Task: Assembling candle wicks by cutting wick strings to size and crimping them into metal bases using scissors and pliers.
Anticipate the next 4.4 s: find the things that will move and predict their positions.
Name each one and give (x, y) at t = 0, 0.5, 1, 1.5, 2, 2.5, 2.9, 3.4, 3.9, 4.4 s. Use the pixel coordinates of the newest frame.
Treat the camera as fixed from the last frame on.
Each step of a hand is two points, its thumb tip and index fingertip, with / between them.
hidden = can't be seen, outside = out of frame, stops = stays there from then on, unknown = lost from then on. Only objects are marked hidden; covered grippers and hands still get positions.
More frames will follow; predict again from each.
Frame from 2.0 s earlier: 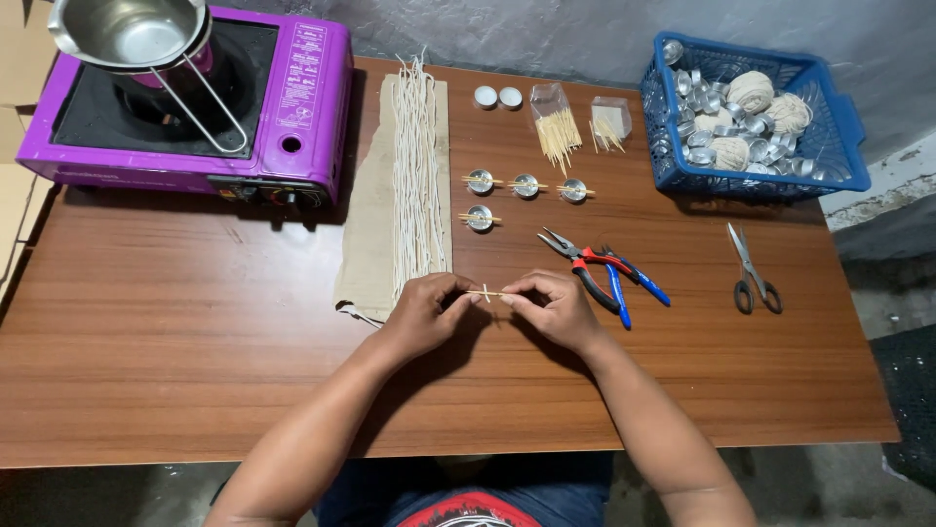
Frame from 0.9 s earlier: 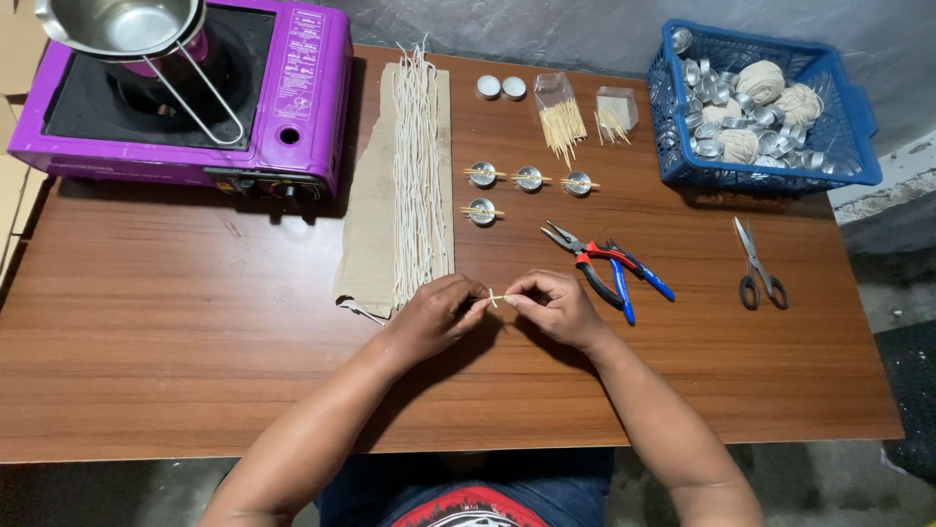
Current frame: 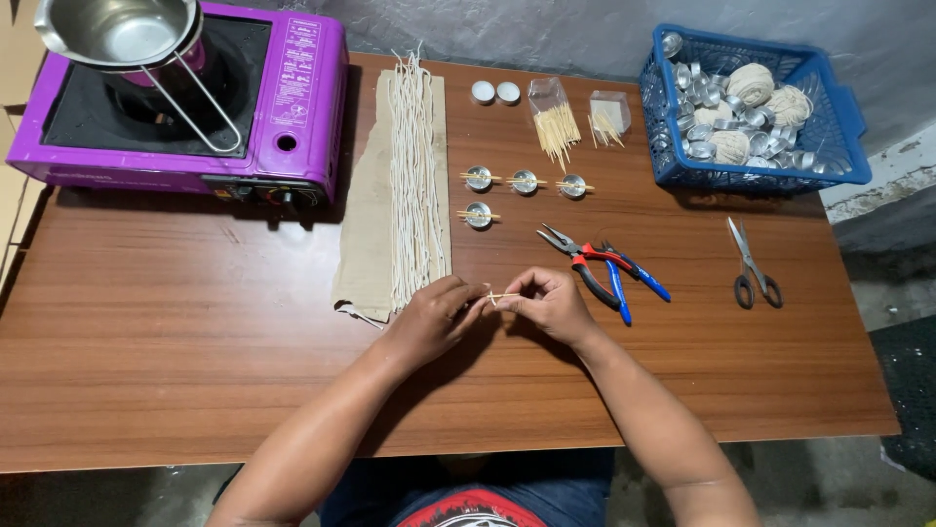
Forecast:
toothpick holder with short wick: (494, 296) (493, 296) (493, 296) (487, 293) (492, 285) (492, 285) (492, 285) (485, 284) (473, 269) (470, 263)
left hand: (487, 303)/(489, 293) (487, 301)/(488, 291) (483, 301)/(484, 294) (471, 296)/(482, 282) (476, 297)/(481, 280) (473, 292)/(477, 282) (472, 292)/(477, 281) (466, 289)/(473, 278) (454, 272)/(459, 264) (455, 266)/(459, 261)
right hand: (498, 306)/(505, 293) (496, 307)/(506, 293) (498, 306)/(505, 290) (505, 289)/(507, 284) (512, 280)/(515, 285) (512, 281)/(515, 286) (511, 286)/(512, 286) (532, 274)/(532, 263) (702, 133)/(700, 125) (703, 121)/(700, 122)

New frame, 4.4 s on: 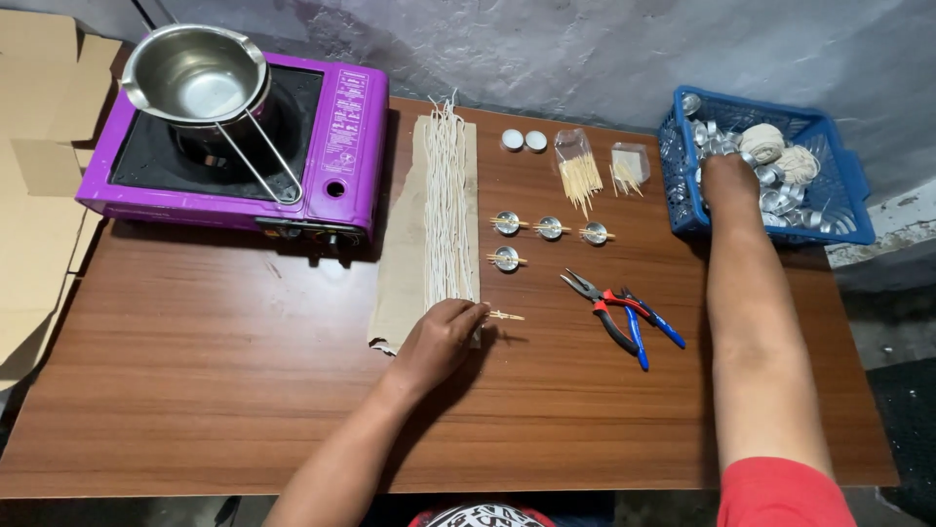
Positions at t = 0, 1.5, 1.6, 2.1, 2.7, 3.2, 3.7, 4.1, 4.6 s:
toothpick holder with short wick: (502, 315) (496, 319) (496, 319) (498, 320) (506, 326) (553, 267) stops
short white wick string: (383, 347) (383, 347) (383, 347) (383, 347) (383, 347) (383, 347) (383, 347) (395, 353) (409, 360)
left hand: (488, 316)/(491, 311) (478, 320)/(482, 311) (478, 320)/(482, 310) (479, 321)/(485, 312) (482, 332)/(490, 320) (483, 332)/(486, 319) (477, 332)/(482, 323) (462, 316)/(466, 307) (403, 357)/(411, 350)
right hand: (715, 177)/(711, 176) (542, 275)/(558, 253) (543, 274)/(560, 254) (557, 280)/(573, 254) (523, 326)/(518, 318) (575, 269)/(573, 258) (568, 269)/(569, 256) (574, 274)/(577, 249) (642, 311)/(640, 299)

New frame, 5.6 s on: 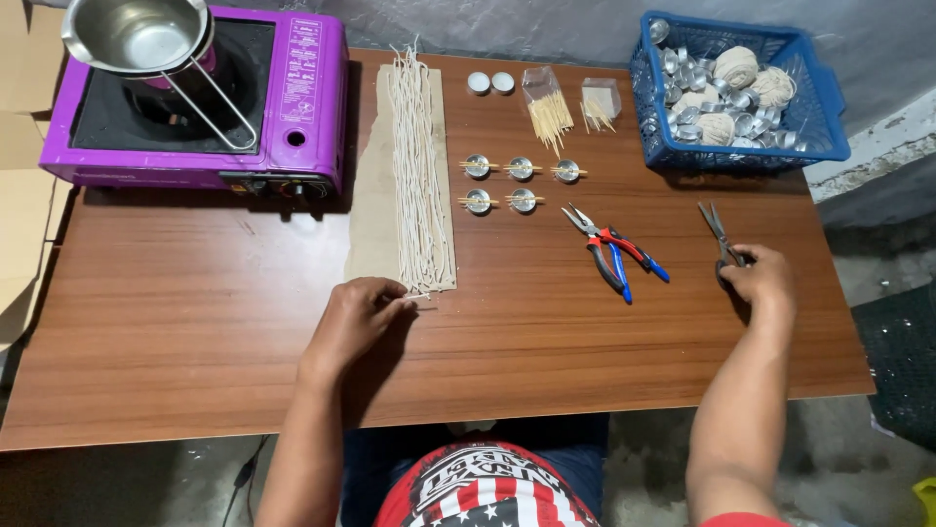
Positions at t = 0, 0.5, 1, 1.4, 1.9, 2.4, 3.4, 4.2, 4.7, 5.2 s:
black-handled scissors: (722, 242) (600, 281) (459, 346) (450, 344) (447, 345) (444, 342) (585, 261) (705, 240) stops
short white wick string: (412, 297) (415, 306) (417, 312) (423, 317) (426, 319) (427, 320) (380, 294) (397, 293) (386, 291) (373, 289)
left hand: (405, 302)/(403, 295) (405, 314)/(401, 310) (413, 318)/(409, 317) (420, 324)/(415, 324) (424, 327)/(419, 327) (422, 327)/(420, 328) (397, 301)/(396, 301) (440, 313)/(434, 314) (436, 273)/(435, 259) (377, 213)/(369, 202)
right hand: (724, 271)/(731, 252) (600, 309)/(601, 276) (465, 372)/(460, 365) (450, 373)/(447, 360) (449, 374)/(446, 360) (446, 371)/(444, 358) (588, 300)/(585, 262) (703, 263)/(716, 242) (647, 215)/(653, 209) (558, 129)/(563, 135)

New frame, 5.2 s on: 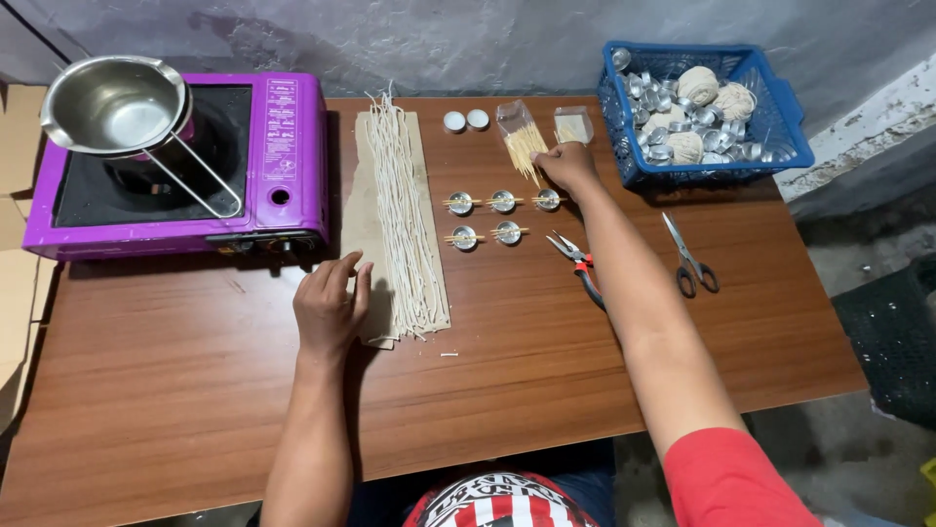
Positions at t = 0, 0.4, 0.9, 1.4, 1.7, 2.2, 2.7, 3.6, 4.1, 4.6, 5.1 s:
pair of wooden toothpicks: hidden hidden (555, 172) (521, 229) (466, 300) (458, 314) (459, 324) (460, 324) (469, 317) (468, 324) (452, 303)
left hand: (368, 264)/(359, 255) (368, 266)/(359, 255) (370, 268)/(363, 259) (419, 293)/(416, 283) (465, 314)/(460, 305) (460, 314)/(450, 296) (457, 315)/(445, 293) (453, 312)/(442, 295) (457, 318)/(456, 312) (457, 324)/(455, 325) (441, 311)/(440, 309)
right hand: (537, 159)/(542, 164) (537, 164)/(538, 166) (553, 165)/(551, 170) (529, 243)/(526, 240) (472, 311)/(468, 306) (474, 330)/(467, 324) (472, 340)/(464, 331) (465, 328)/(464, 318) (480, 320)/(478, 319) (475, 324)/(475, 320) (616, 236)/(621, 223)

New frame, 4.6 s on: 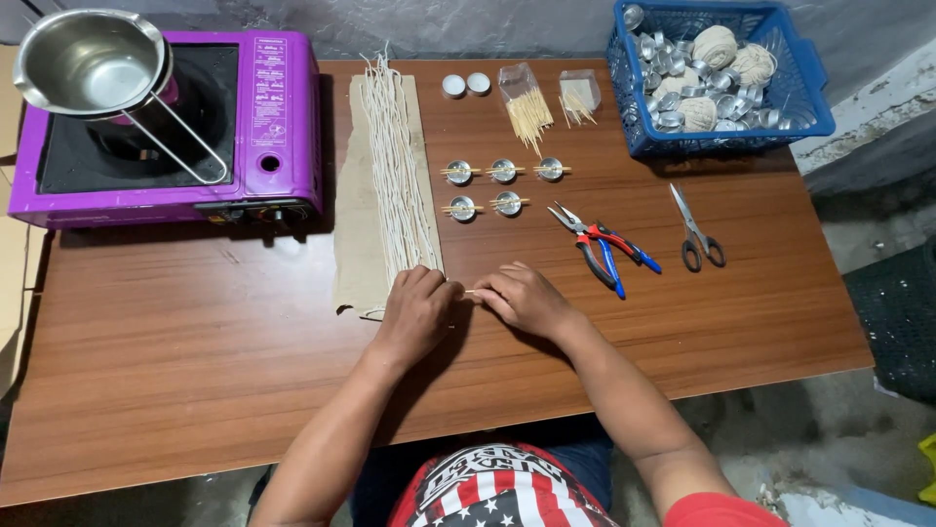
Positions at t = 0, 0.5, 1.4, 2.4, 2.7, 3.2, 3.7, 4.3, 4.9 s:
pair of wooden toothpicks: (469, 294) (453, 272) (450, 272) (452, 274) (453, 274) (463, 279) (467, 284) (459, 281) (469, 282)
left hand: (458, 294)/(456, 294) (442, 280)/(441, 278) (441, 279)/(438, 278) (441, 281)/(439, 281) (443, 283)/(443, 279) (453, 287)/(453, 284) stops
right hand: (476, 294)/(477, 290) (624, 206)/(630, 192) (678, 185)/(678, 183) (577, 218)/(572, 193) (526, 262)/(521, 253) (473, 285)/(472, 274) (481, 276)/(477, 275) (474, 292)/(470, 283) (459, 298)/(462, 288)

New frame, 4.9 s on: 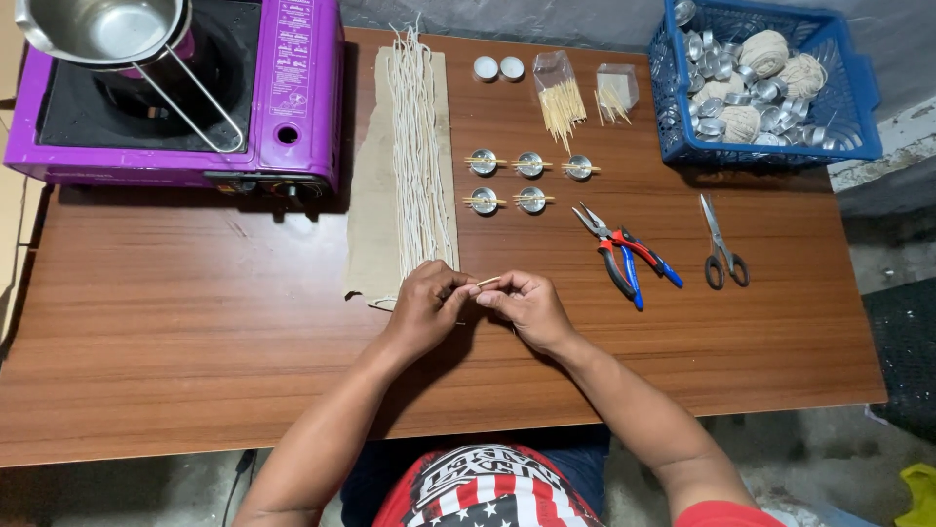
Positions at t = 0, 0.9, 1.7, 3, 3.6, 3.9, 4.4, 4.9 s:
pair of wooden toothpicks: (486, 281) (482, 316) (471, 294) (481, 334) (481, 305) (484, 290) (487, 310) (482, 331)
left hand: (474, 288)/(473, 284) (469, 318)/(464, 319) (463, 296)/(464, 298) (467, 334)/(460, 332) (470, 298)/(473, 299) (474, 291)/(478, 292) (479, 311)/(480, 314) (470, 336)/(465, 338)
right hand: (473, 296)/(477, 286) (481, 312)/(479, 310) (480, 302)/(477, 300) (482, 326)/(480, 323) (482, 306)/(481, 300) (485, 301)/(482, 298) (489, 312)/(487, 310) (482, 330)/(482, 326)

